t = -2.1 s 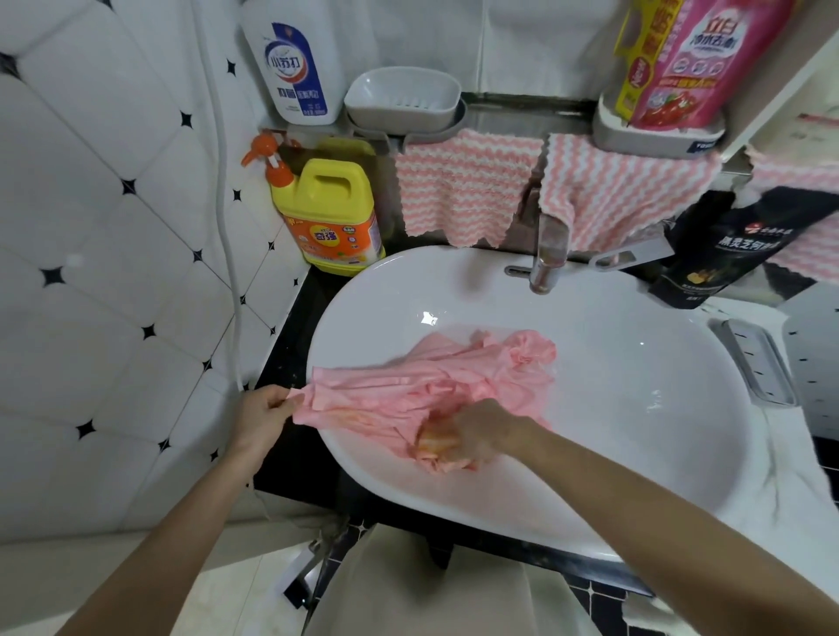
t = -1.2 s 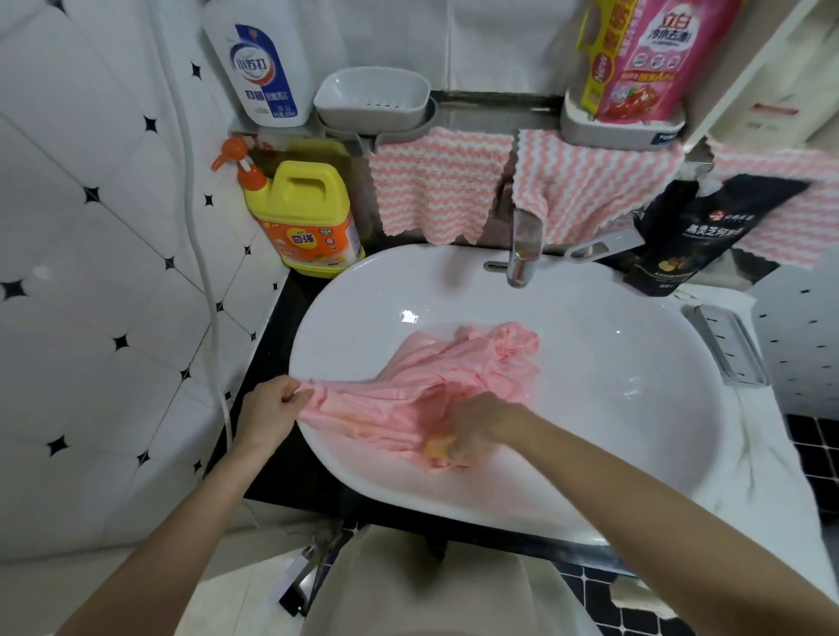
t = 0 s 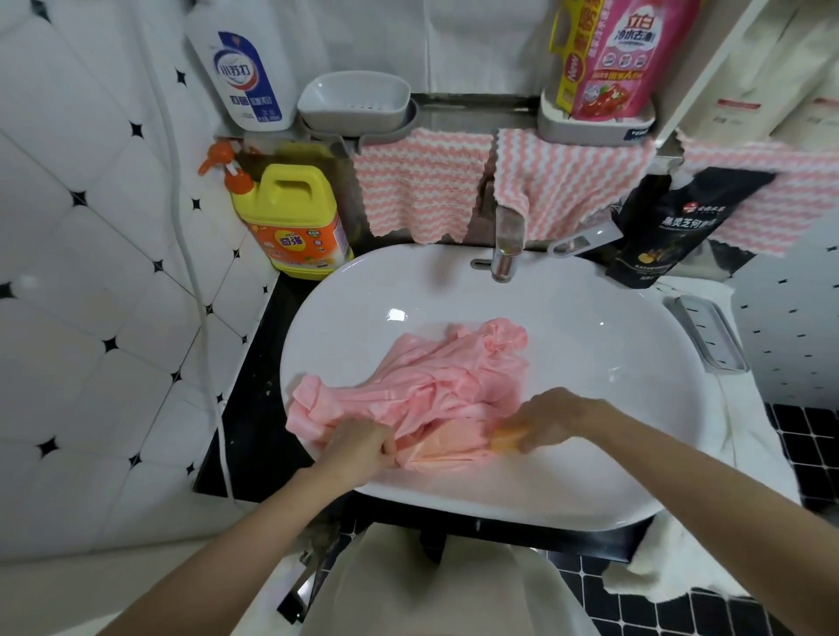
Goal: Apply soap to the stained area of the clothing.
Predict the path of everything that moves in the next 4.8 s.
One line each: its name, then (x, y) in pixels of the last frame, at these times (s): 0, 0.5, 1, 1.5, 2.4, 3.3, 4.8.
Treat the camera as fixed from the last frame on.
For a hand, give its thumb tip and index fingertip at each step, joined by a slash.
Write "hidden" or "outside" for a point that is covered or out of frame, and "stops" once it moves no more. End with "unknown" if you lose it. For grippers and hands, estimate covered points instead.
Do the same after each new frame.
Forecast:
pink garment: (419, 393) (419, 395) (418, 390) (419, 391) (428, 397) (410, 384) (436, 388)
yellow soap bar: (509, 435) (480, 429) (422, 441) (438, 461) (522, 383) (526, 405) (337, 424)
left hand: (396, 453)/(392, 460) (387, 464)/(385, 471) (387, 471)/(379, 463) (376, 462)/(377, 452) (363, 402)/(359, 402) (459, 416)/(462, 421) (305, 416)/(302, 425)
right hand: (512, 451)/(494, 426) (483, 448)/(463, 416) (431, 463)/(409, 426) (444, 485)/(427, 451) (521, 401)/(506, 369) (523, 419)/(511, 386) (347, 447)/(349, 424)

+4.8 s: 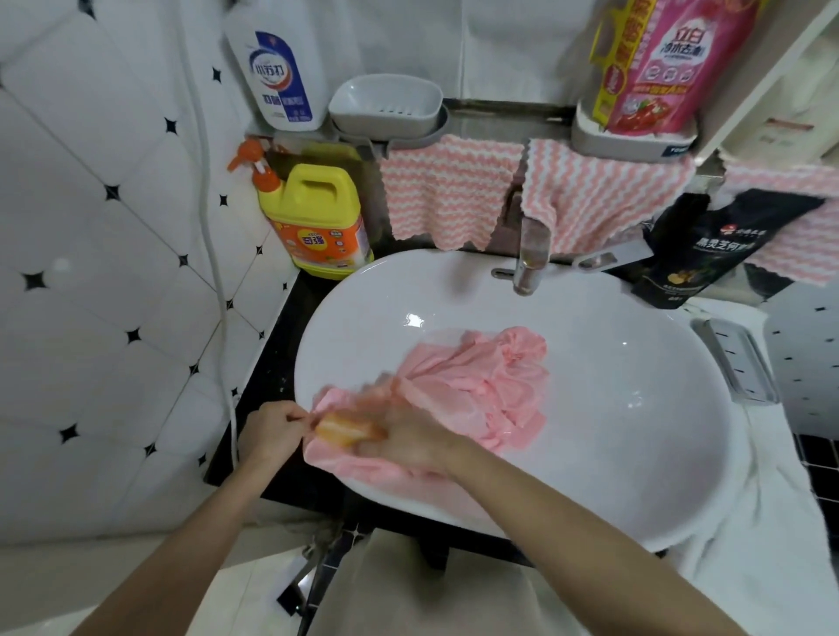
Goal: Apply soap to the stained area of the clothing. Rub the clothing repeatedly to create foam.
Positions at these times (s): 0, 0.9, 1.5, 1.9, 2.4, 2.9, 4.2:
pink garment: (448, 397) (464, 393) (455, 410) (459, 407) (443, 410) (439, 408) (443, 377)
yellow soap bar: (347, 429) (412, 406) (717, 348) (734, 336) (746, 355) stops
left hand: (317, 416)/(313, 425) (368, 388)/(363, 397) (383, 390)/(381, 399) (386, 387)/(385, 396) (351, 428)/(347, 432) (363, 429)/(358, 429) (425, 331)/(440, 323)
right hand: (356, 452)/(359, 428) (406, 432)/(401, 393) (713, 357)/(717, 336) (719, 334)/(737, 341) (457, 388)/(446, 370) (439, 356)/(441, 357) (411, 393)/(416, 345)

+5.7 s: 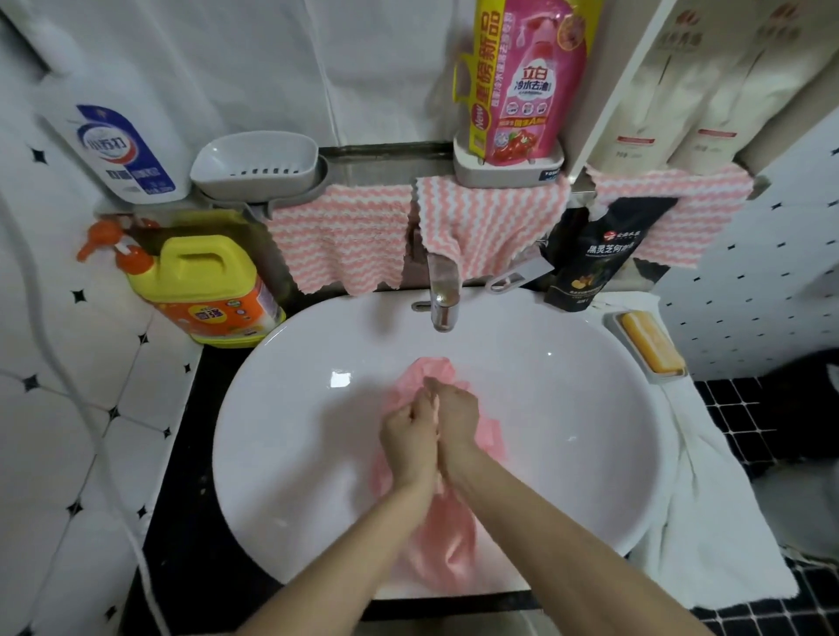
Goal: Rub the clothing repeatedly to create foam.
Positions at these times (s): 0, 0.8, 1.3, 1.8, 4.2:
pink garment: (440, 472) (434, 456) (432, 457) (430, 457) (441, 452)
left hand: (411, 388)/(429, 416) (416, 361)/(418, 380) unknown
right hand: (422, 395)/(410, 398) (426, 406)/(415, 422) unknown

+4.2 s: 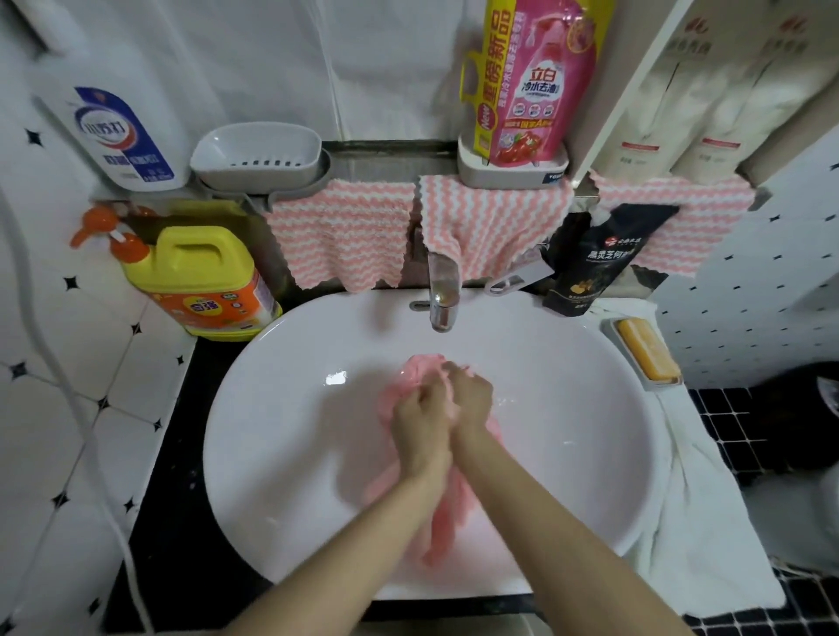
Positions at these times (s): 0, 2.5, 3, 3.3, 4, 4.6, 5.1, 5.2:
pink garment: (435, 452) hidden hidden (433, 442) (426, 426) (426, 433) stops

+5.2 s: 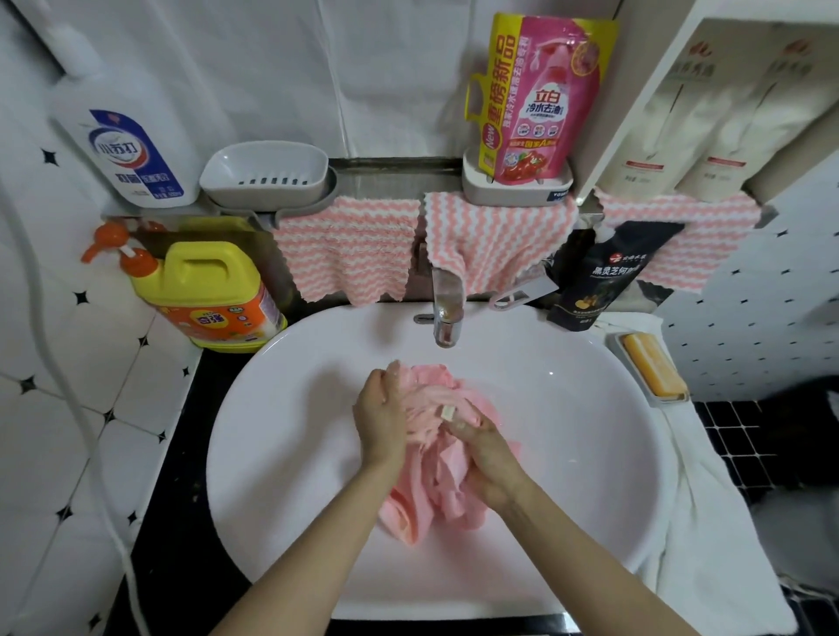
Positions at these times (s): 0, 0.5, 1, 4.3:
left hand: (392, 364)/(395, 397) (417, 389)/(434, 402) (418, 386)/(434, 414) unknown
right hand: (424, 419)/(419, 405) (452, 386)/(422, 402) (441, 435)/(421, 420) unknown

